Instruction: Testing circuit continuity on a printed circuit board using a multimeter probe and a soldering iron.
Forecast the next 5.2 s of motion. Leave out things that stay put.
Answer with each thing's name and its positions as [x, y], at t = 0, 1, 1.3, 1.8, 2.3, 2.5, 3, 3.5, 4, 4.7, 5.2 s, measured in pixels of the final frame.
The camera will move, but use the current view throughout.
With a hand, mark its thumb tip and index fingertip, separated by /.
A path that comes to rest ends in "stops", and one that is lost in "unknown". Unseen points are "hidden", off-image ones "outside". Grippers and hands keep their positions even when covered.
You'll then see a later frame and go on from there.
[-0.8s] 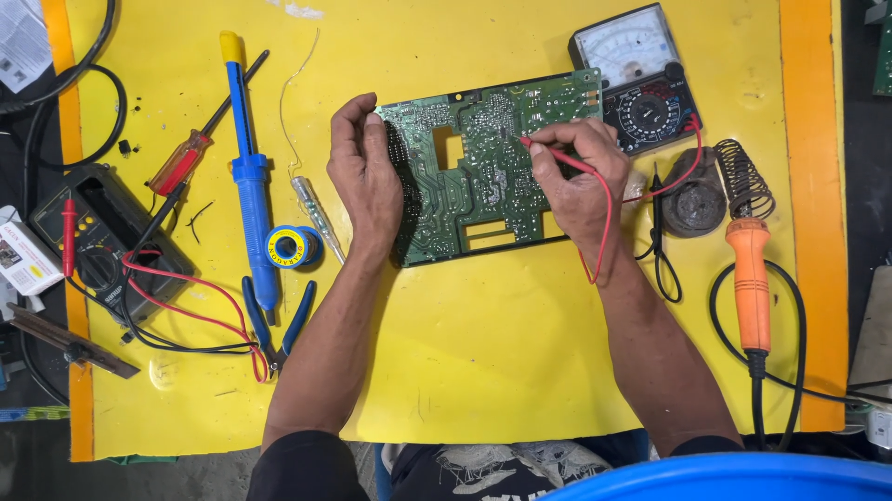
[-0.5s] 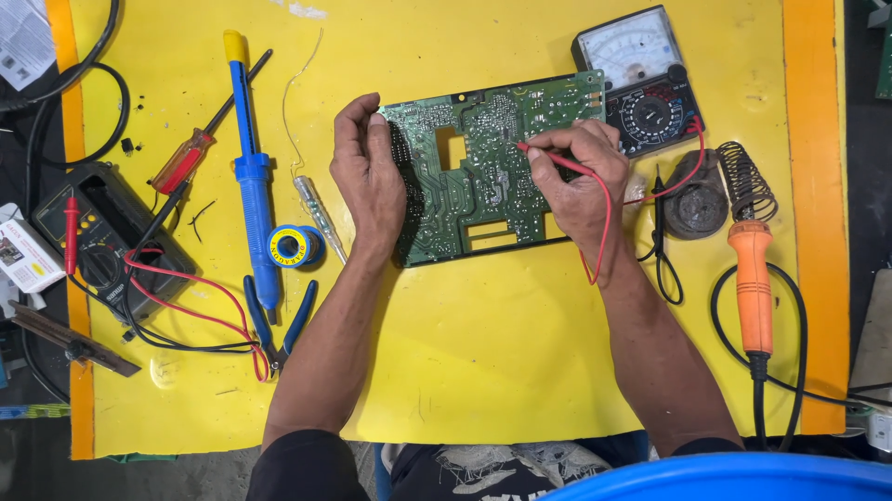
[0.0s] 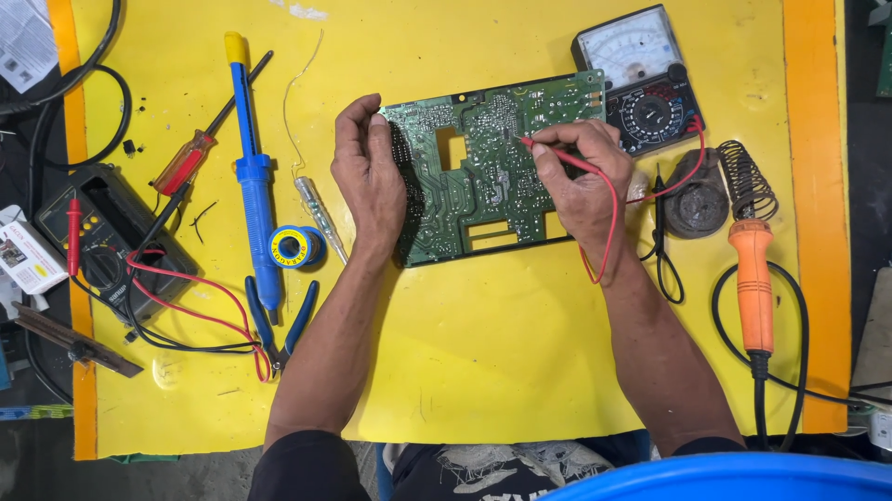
red multimeter probe with lead: [557, 154] [553, 158] [548, 158] [545, 158] [542, 165] [542, 166] [540, 165] [541, 167] [544, 170] [550, 176] [559, 175]
right hand: [537, 148]/[538, 141] [534, 149]/[535, 145] [524, 151]/[527, 145] [522, 152]/[523, 150] [516, 157]/[517, 158] [521, 159]/[521, 159] [514, 156]/[515, 158] [519, 160]/[518, 161] [523, 166]/[525, 168] [528, 171]/[528, 178] [525, 172]/[538, 177]

